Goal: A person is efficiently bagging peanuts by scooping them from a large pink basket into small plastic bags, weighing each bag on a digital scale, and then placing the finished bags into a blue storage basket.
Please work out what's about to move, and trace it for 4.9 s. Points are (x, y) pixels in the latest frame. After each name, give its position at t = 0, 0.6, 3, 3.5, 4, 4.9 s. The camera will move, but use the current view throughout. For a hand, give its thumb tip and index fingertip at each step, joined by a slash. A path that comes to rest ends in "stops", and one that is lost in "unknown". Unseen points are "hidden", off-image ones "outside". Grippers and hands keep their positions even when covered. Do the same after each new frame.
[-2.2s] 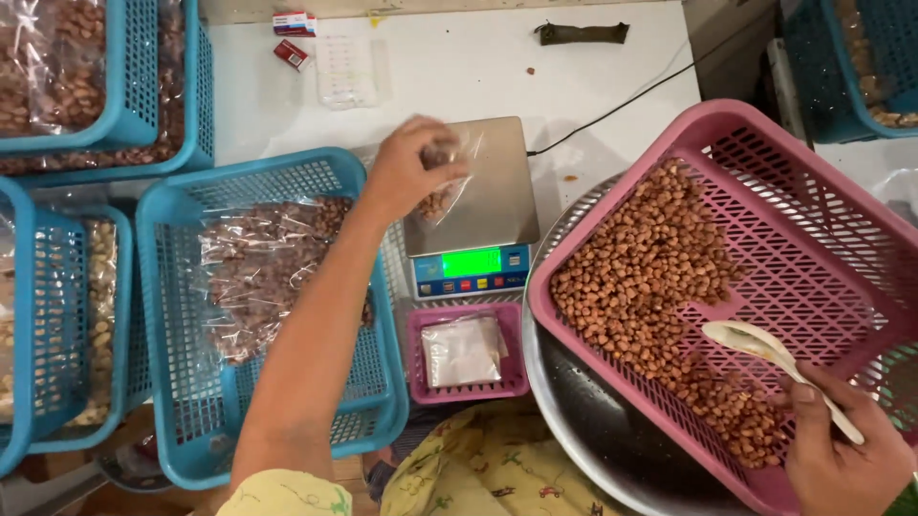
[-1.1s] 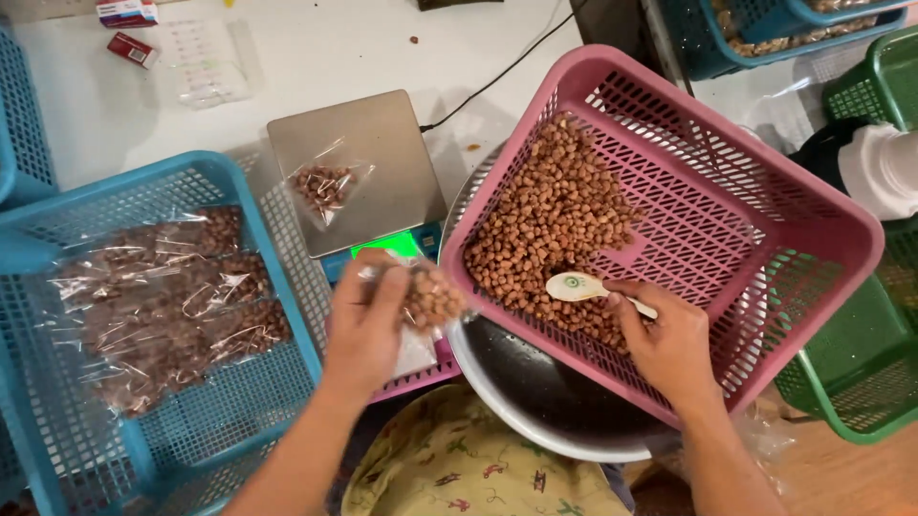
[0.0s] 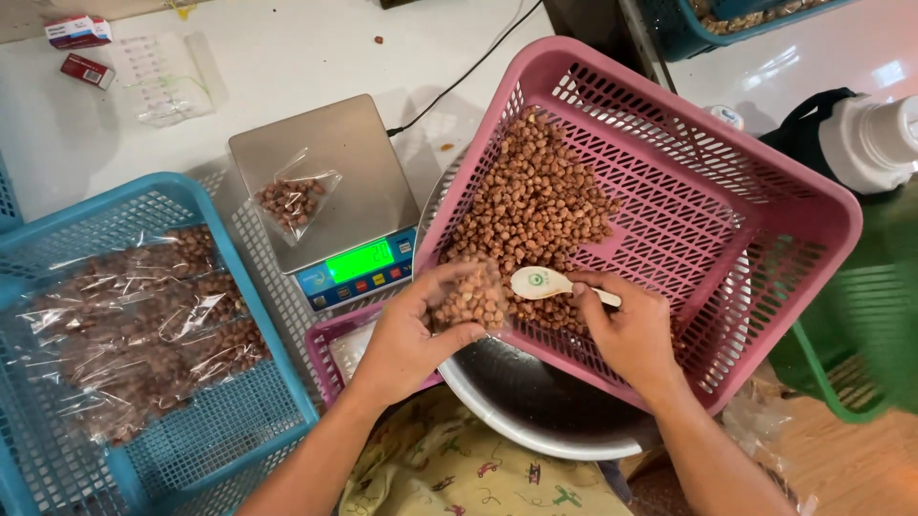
white plastic spoon: (559, 285) (562, 278) hidden hidden (651, 248) (680, 325)
small clear peanut bag: (470, 298) (474, 300) (99, 465) (136, 448) (116, 421) hidden
left hand: (481, 334)/(468, 267) (480, 328)/(476, 287) (88, 473)/(99, 441) (160, 461)/(141, 454) (115, 453)/(136, 446) (399, 215)/(411, 245)

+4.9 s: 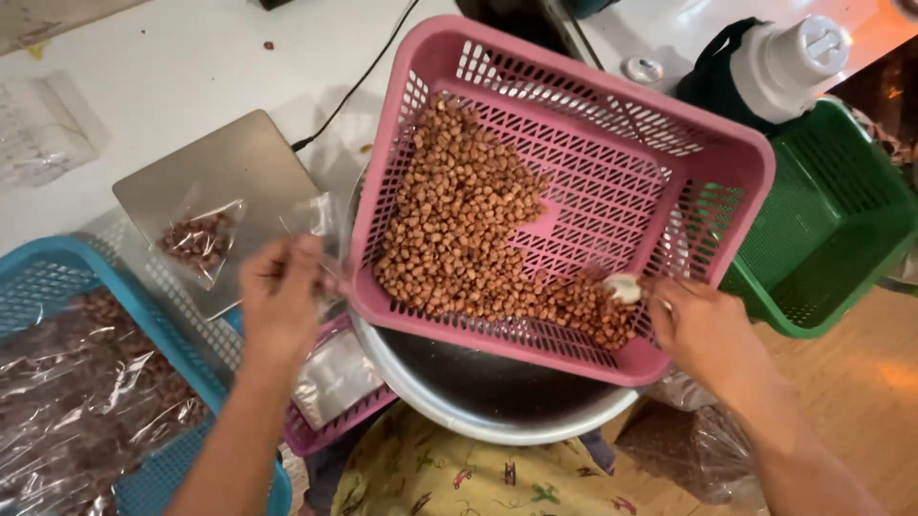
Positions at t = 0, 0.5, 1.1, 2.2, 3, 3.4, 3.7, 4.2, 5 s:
white plastic spoon: (628, 290) (543, 274) (611, 274) (637, 253) (550, 278) hidden hidden hidden (571, 318)
small clear peanut bag: (201, 241) (201, 241) (201, 241) (201, 241) (322, 279) (514, 304) (532, 311) (534, 316) (524, 329)
small clear peanut bag: (316, 236) (373, 291) (499, 282) (356, 257) (216, 224) stops
left hand: (316, 235)/(337, 264) (377, 304)/(358, 300) (488, 267)/(478, 264) (367, 255)/(383, 268) (346, 296)/(244, 207) (526, 317)/(527, 258) (533, 304)/(532, 253) (532, 305)/(535, 262) (525, 296)/(542, 288)
right hand: (660, 299)/(651, 300) (533, 277)/(520, 268) (638, 272)/(625, 264) (669, 267)/(660, 255) (572, 296)/(567, 273) (565, 335)/(540, 308) (566, 336)/(541, 314) (570, 335)/(545, 310) (560, 326)/(550, 281)

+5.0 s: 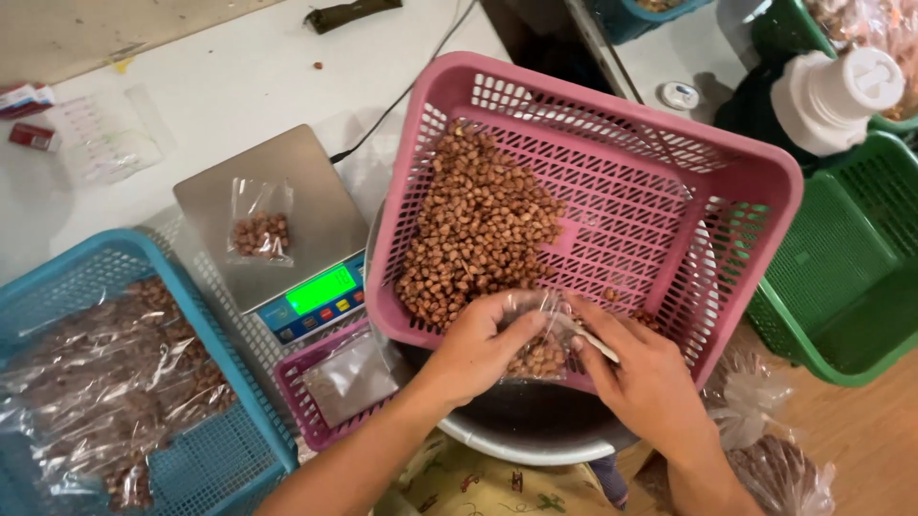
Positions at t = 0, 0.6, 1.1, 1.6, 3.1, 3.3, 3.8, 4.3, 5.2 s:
white plastic spoon: (588, 337) (585, 299) (602, 288) (650, 282) (628, 302) (609, 289) (668, 269) (643, 270) (559, 316)
small clear peanut bag: (539, 344) (129, 499) (123, 486) outside stops
small clear peanut bag: (261, 226) (261, 226) (261, 226) (261, 226) (261, 226) (261, 226) (261, 226) (261, 226) (391, 291)
small clear peanut bag: hidden hidden hidden (364, 370) (548, 307) (560, 301) (521, 287) (303, 260) (249, 247)
left hand: (542, 312)/(561, 305) outside/(89, 499) (130, 509)/(137, 457) (329, 391)/(334, 393) (553, 305)/(552, 285) (574, 330)/(577, 278) (543, 313)/(545, 280) (318, 258)/(336, 263) (395, 321)/(329, 234)
right hand: (577, 344)/(569, 298) (605, 304)/(601, 274) (629, 293)/(625, 266) (669, 293)/(665, 279) (654, 302)/(641, 294) (643, 303)/(617, 296) (698, 296)/(695, 286) (671, 287)/(670, 272) (584, 329)/(569, 316)

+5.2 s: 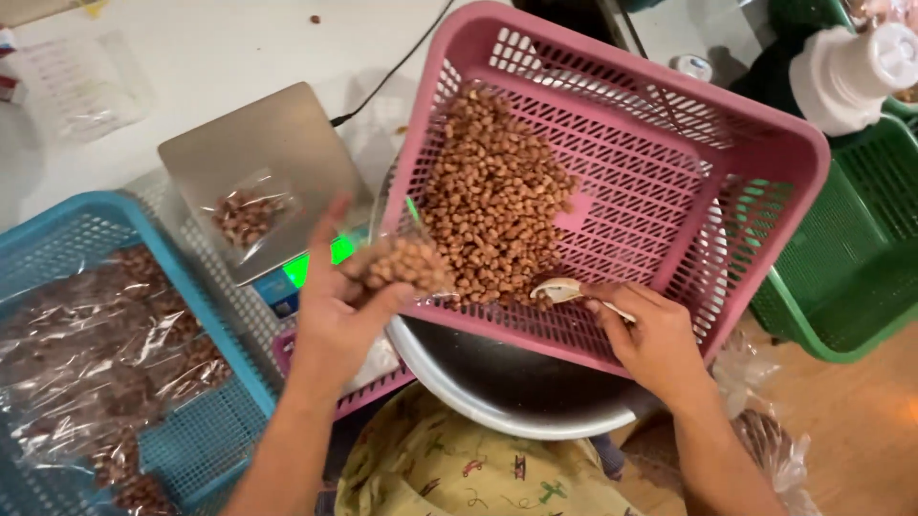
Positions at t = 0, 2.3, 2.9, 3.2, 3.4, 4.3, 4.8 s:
white plastic spoon: (574, 292) (615, 216) (625, 281) (623, 293) (591, 268) (506, 257) (512, 263)
small clear peanut bag: (406, 264) (124, 448) (140, 450) stops
small clear peanut bag: hidden hidden (366, 340) (343, 305) (390, 285) (362, 354) (385, 403)
left hand: (412, 295)/(342, 202) (144, 432)/(110, 435) (358, 364)/(351, 356) (343, 319)/(322, 332) (384, 316)/(339, 339) (380, 378)/(335, 409) (393, 418)/(353, 455)
right hand: (600, 306)/(584, 293) (660, 242)/(655, 225) (653, 293)/(650, 277) (642, 298)/(646, 286) (607, 274)/(608, 269) (499, 258)/(491, 254) (507, 267)/(495, 251)

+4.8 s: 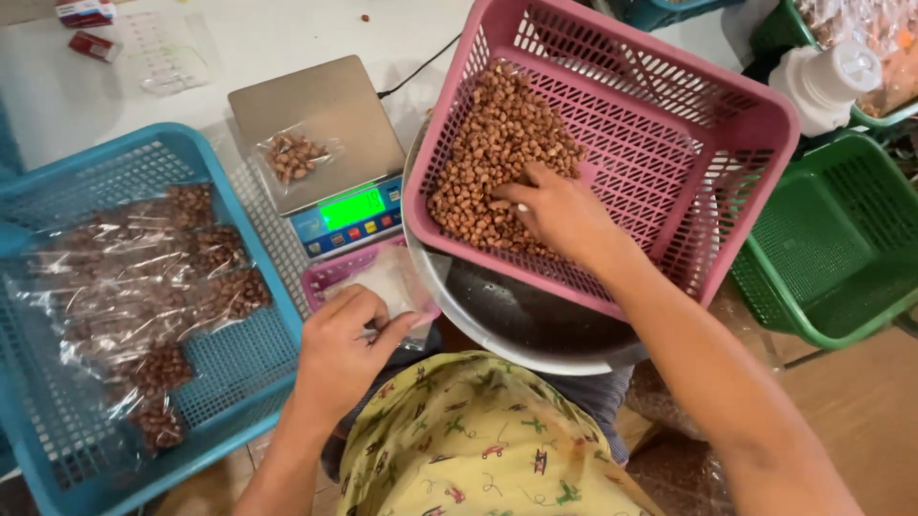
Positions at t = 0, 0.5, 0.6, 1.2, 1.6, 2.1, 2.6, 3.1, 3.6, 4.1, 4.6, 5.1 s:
white plastic spoon: (522, 209) (564, 265) (570, 272) (635, 247) (652, 260) (587, 246) (574, 225) (641, 230) (610, 214) (678, 202) (650, 222) (638, 234)
small clear peanut bag: (296, 155) (296, 155) (296, 155) (296, 155) (296, 155) (296, 155) (296, 155) (296, 155) (296, 155) (296, 155) (296, 155) (144, 146)
small clear peanut bag: (406, 294) (387, 365) (389, 360) (446, 186) (444, 204) (452, 215) (473, 230) (541, 228) (564, 235) (551, 218) (305, 118) (309, 151)
left hand: (412, 309)/(374, 336) (393, 359)/(360, 383) (389, 353)/(366, 374) (417, 191)/(423, 194) (418, 197)/(424, 198) (421, 212)/(431, 217) (448, 218)/(455, 211) (531, 215)/(528, 215) (573, 249)/(572, 226) (571, 239)/(568, 207) (322, 109)/(323, 144) (142, 140)/(156, 132)
right hand: (517, 213)/(508, 198) (540, 270)/(533, 250) (557, 278)/(541, 245) (657, 257)/(651, 244) (677, 277)/(674, 275) (589, 236)/(579, 243) (602, 213)/(584, 222) (676, 215)/(658, 220) (637, 232)/(624, 225) (709, 228)/(708, 219) (681, 229)/(678, 225) (665, 237)/(662, 227)

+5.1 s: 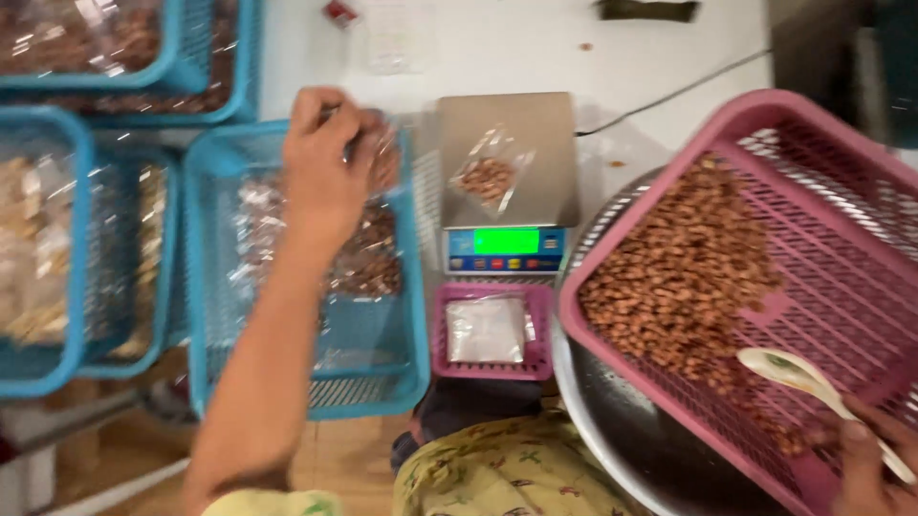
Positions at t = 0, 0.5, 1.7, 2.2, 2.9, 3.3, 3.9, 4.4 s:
white plastic spoon: (815, 390) (785, 349) (810, 396) (727, 358) (855, 408) (830, 380) (736, 362) (797, 379)
small clear peanut bag: (373, 155) (311, 337) (339, 350) stops
small clear peanut bag: hidden hidden (498, 328) (611, 285) (716, 355) (753, 375) (649, 299) (692, 347)
left hand: (371, 145)/(384, 141) (321, 336)/(304, 317) (484, 331)/(482, 332) (598, 297)/(580, 257) (714, 335)/(705, 328) (762, 400)/(769, 359) (651, 335)/(656, 277) (700, 373)/(713, 327)
right hand: (853, 414)/(851, 396) (830, 376)/(826, 363) (841, 414)/(842, 404) (728, 356)/(716, 348) (917, 420)/(887, 409) (865, 439)/(855, 414) (761, 372)/(754, 369) (831, 390)/(816, 388)

